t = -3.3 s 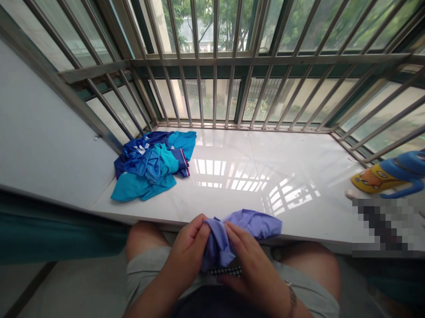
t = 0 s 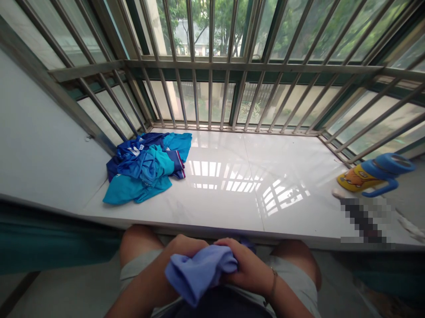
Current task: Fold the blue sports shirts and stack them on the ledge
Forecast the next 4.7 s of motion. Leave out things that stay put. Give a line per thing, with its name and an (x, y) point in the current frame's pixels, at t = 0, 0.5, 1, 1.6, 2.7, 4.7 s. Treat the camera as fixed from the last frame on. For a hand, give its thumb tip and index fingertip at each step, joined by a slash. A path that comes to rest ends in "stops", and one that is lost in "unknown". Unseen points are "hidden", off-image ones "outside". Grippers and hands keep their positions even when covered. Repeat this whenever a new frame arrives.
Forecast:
lavender printed sports T-shirt: (203, 269) (156, 242) (220, 239) (196, 243) (230, 267) (227, 198)
right hand: (224, 280)/(218, 248) (246, 252)/(243, 249) (225, 257)/(231, 214) (257, 236)/(251, 244) (258, 296)/(246, 280) (263, 150)/(265, 148)

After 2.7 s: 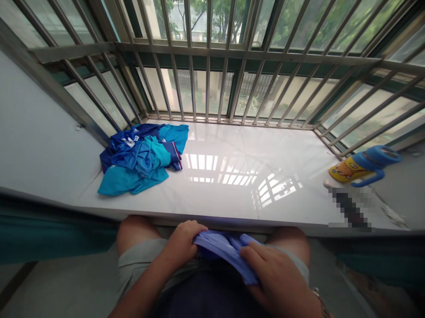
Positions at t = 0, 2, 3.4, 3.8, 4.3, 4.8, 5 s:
lavender printed sports T-shirt: (226, 252) (224, 189) (224, 189) (225, 190) (220, 188) stops
right hand: (251, 276)/(241, 262) (260, 142)/(262, 140) (274, 173)/(278, 176) (280, 173)/(282, 173) (247, 195)/(240, 196) (256, 207)/(247, 205) (255, 208)/(250, 205)

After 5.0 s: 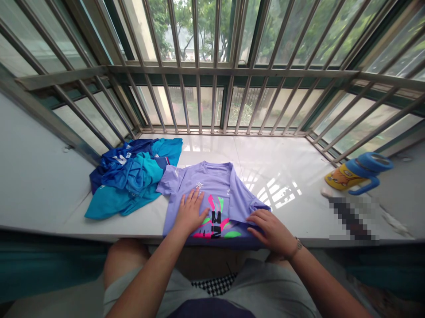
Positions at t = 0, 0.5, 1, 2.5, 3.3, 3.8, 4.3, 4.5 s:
lavender printed sports T-shirt: (216, 205) (218, 205) (224, 206) (226, 207) (228, 204) (227, 207) stops
left hand: (206, 208)/(204, 193) (206, 208)/(204, 193) (217, 190)/(219, 185) (235, 166)/(237, 162) (233, 164)/(238, 161) (236, 165)/(238, 165) stops
right hand: (252, 226)/(247, 221) (267, 205)/(264, 204) (275, 201)/(273, 200) (249, 202)/(248, 202) (277, 179)/(276, 181) (286, 169)/(284, 172) (279, 179)/(281, 188) (283, 180)/(283, 185)

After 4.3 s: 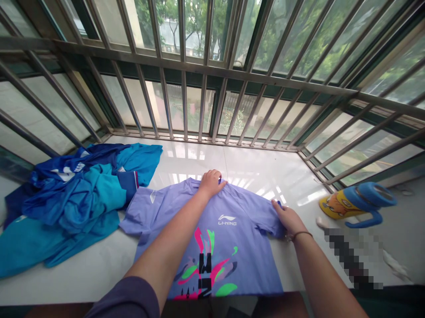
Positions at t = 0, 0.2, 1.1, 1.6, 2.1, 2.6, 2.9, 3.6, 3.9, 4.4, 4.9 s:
left hand: (225, 181)/(222, 178) (224, 182)/(225, 181) (223, 179)/(224, 175) (228, 185)/(230, 184) (226, 183)/(225, 186) (222, 181)/(224, 181) (221, 180)/(224, 179) (226, 184)/(228, 183) stops
right hand: (271, 203)/(273, 212) (275, 203)/(274, 209) (277, 206)/(277, 210) (278, 206)/(277, 211) (282, 206)/(279, 210) (249, 189)/(247, 186) (236, 184)/(237, 185) (261, 194)/(266, 198) (250, 189)/(251, 190) (233, 181)/(234, 183) (232, 181)/(233, 183)

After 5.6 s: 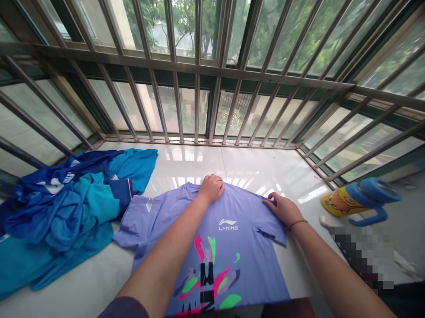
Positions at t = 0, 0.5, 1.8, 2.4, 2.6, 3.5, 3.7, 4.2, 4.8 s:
lavender printed sports T-shirt: (210, 245) (210, 244) (206, 247) (205, 247) (206, 246) (207, 246) (206, 246) (207, 244) (203, 251)
left hand: (223, 185)/(224, 187) (222, 184)/(224, 184) (219, 184)/(222, 185) (219, 184)/(222, 184) (219, 184)/(222, 184) (215, 183)/(222, 184) (215, 183)/(222, 184) (216, 189)/(224, 189) (132, 258)/(141, 249)
right hand: (264, 201)/(268, 200) (274, 209)/(273, 209) (240, 267)/(238, 265) (266, 234)/(256, 233) (274, 240)/(267, 237) (223, 267)/(223, 269) (234, 253)/(232, 240) (230, 254)/(227, 232) (218, 254)/(218, 250)

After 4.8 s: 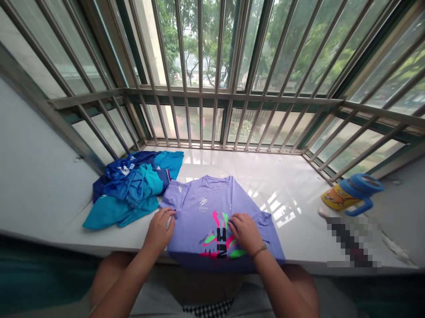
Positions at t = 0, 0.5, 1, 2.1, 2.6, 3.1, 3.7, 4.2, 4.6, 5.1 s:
left hand: (172, 218)/(177, 215) (172, 197)/(170, 203) (185, 206)/(176, 200) (186, 227)/(192, 216) (187, 221)/(189, 219) (174, 219)/(178, 218) (174, 221)/(180, 220) (174, 220)/(180, 217) (201, 234)/(203, 233) (169, 185)/(170, 188)
right hand: (230, 223)/(230, 223) (225, 227)/(224, 220) (227, 227)/(225, 221) (228, 230)/(221, 222) (230, 233)/(222, 222) (197, 238)/(196, 239) (209, 188)/(208, 187) (208, 179)/(205, 178) (208, 179)/(206, 177) (211, 180)/(206, 179)

